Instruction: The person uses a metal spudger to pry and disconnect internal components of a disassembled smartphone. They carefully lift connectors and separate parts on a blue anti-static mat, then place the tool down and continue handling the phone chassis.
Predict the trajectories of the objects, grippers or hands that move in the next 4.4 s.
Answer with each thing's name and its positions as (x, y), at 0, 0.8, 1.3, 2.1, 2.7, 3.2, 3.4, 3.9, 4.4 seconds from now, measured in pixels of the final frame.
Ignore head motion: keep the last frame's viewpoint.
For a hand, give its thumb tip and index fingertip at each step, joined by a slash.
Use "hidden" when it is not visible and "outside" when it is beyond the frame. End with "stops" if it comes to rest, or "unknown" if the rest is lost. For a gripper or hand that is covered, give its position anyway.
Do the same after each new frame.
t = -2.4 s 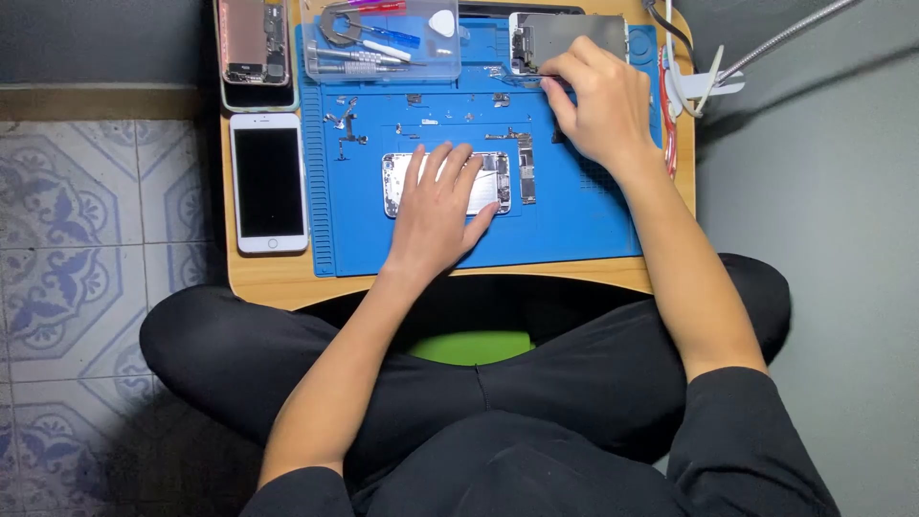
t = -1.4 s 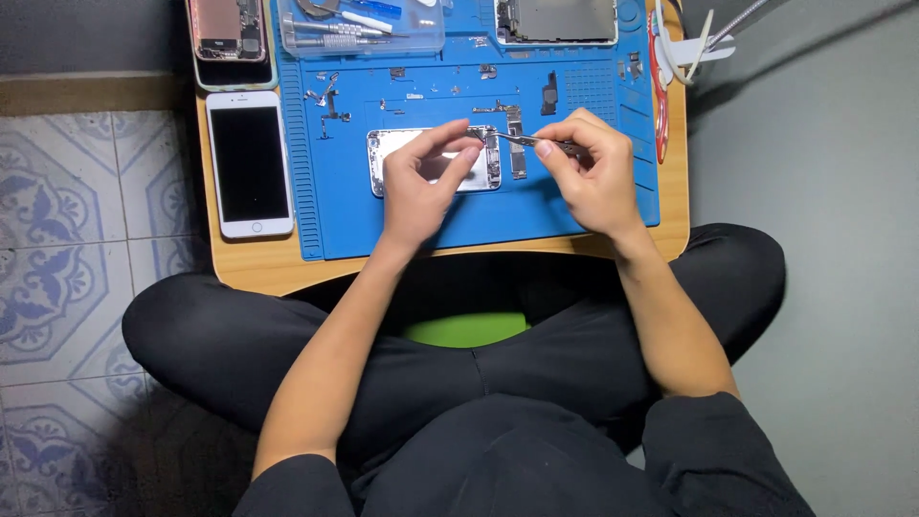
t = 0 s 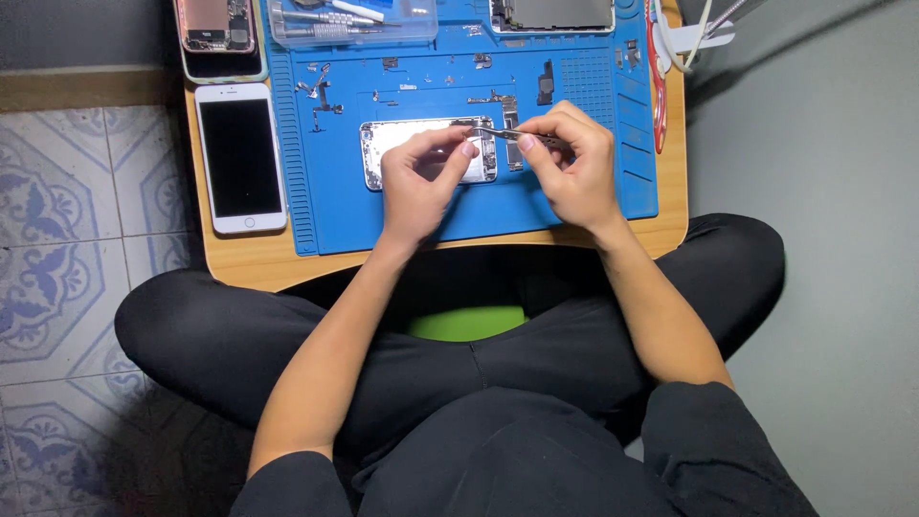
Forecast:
curved metal tweezers: (526, 135) (533, 133) (534, 142) (530, 144) (527, 122) (510, 118) stops
left hand: (471, 144)/(472, 125) (469, 151)/(474, 135) (468, 157)/(479, 150) (468, 157)/(480, 146) (454, 146)/(452, 127) stops
right hand: (522, 132)/(516, 134) (536, 137)/(532, 135) (539, 146)/(537, 140) (537, 146)/(535, 140) (538, 122)/(535, 119) (520, 117)/(517, 114) stops

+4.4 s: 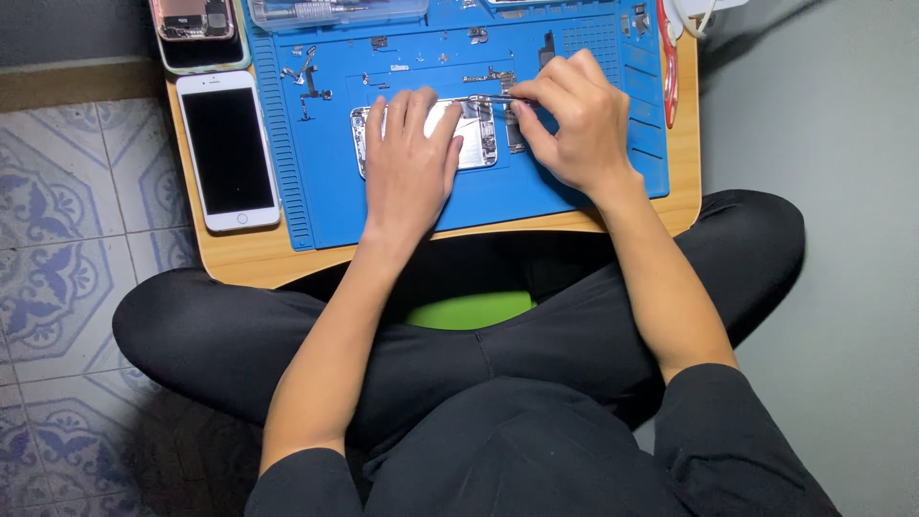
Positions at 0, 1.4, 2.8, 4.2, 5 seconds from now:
silver phone chassis: (424, 135) (425, 137) (461, 161) (437, 83) (418, 90)
curved metal tweezers: (508, 99) (500, 189) (567, 105) (616, 43) (552, 59)
left hand: (454, 134)/(450, 105) (454, 138)/(452, 108) (443, 161)/(450, 178) (393, 118)/(388, 84) (371, 102)/(373, 89)
right hand: (517, 97)/(516, 94) (489, 166)/(486, 160) (533, 99)/(510, 108) (621, 75)/(583, 61) (557, 80)/(545, 65)

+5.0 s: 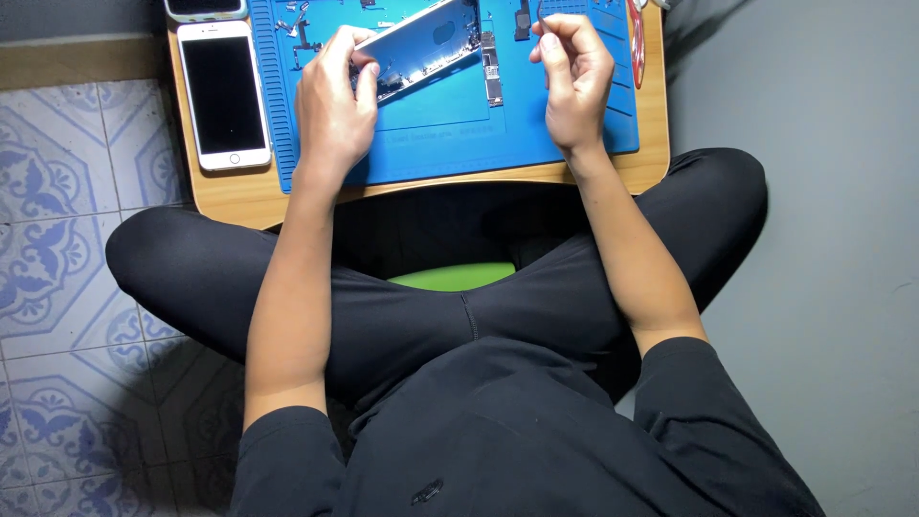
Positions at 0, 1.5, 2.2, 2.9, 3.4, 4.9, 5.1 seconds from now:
silver phone chassis: (415, 50) (424, 52) (429, 54) stops
curved metal tweezers: (541, 20) (495, 75) hidden hidden hidden hidden hidden
left hand: (369, 63)/(372, 49) (385, 91)/(380, 44) (379, 84)/(380, 53) stops
right hand: (547, 41)/(535, 26) (482, 80)/(472, 72) (429, 89)/(425, 82) stops

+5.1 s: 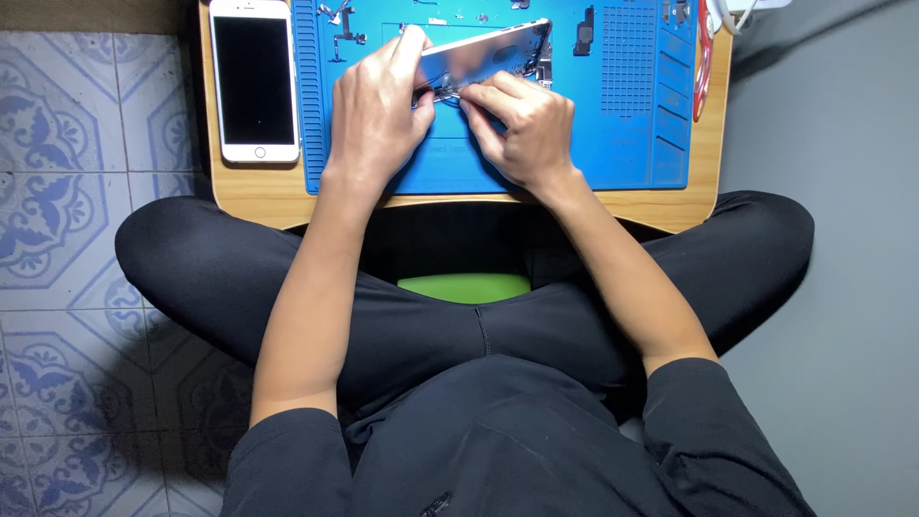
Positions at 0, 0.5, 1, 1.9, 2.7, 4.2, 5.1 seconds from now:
left hand: (420, 86)/(419, 57) (414, 85)/(430, 41) (414, 88)/(441, 30) (415, 85)/(442, 31) (417, 83)/(439, 37) (421, 79)/(439, 49) (423, 83)/(441, 51)
right hand: (468, 96)/(463, 93) (470, 96)/(464, 94) (468, 100)/(463, 94) (468, 98)/(462, 94) (468, 102)/(461, 95) outside outside

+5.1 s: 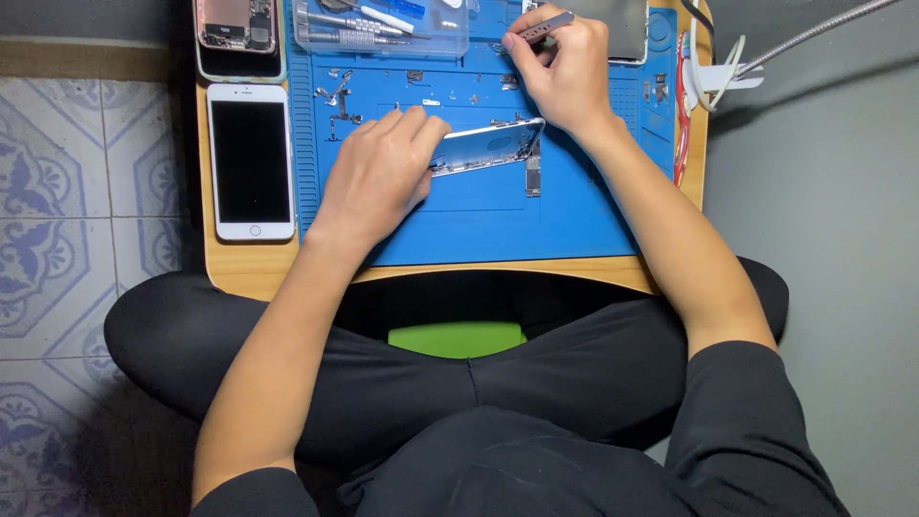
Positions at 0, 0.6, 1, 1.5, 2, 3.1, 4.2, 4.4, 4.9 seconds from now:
curved metal tweezers: (537, 30) (538, 31) (564, 24) (538, 197) (538, 195) (547, 207) (521, 198) (514, 197) (504, 190)
right hand: (506, 35)/(509, 32) (506, 36)/(510, 32) (525, 24)/(527, 18) (510, 201)/(509, 192) (506, 196)/(510, 188) (518, 204)/(515, 197) (501, 196)/(505, 196) (497, 195)/(502, 193) (495, 194)/(499, 190)

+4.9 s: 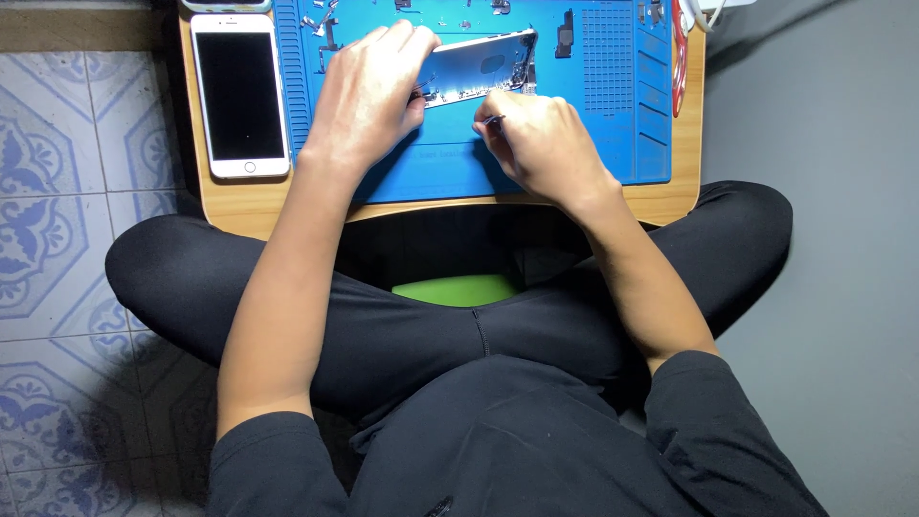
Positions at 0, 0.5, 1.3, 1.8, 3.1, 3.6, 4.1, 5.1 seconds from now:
curved metal tweezers: (492, 121) (485, 117) (501, 98) (482, 93) stops
right hand: (483, 126)/(487, 120) (487, 126)/(485, 117) (474, 103)/(474, 103) (451, 99)/(451, 100) stops

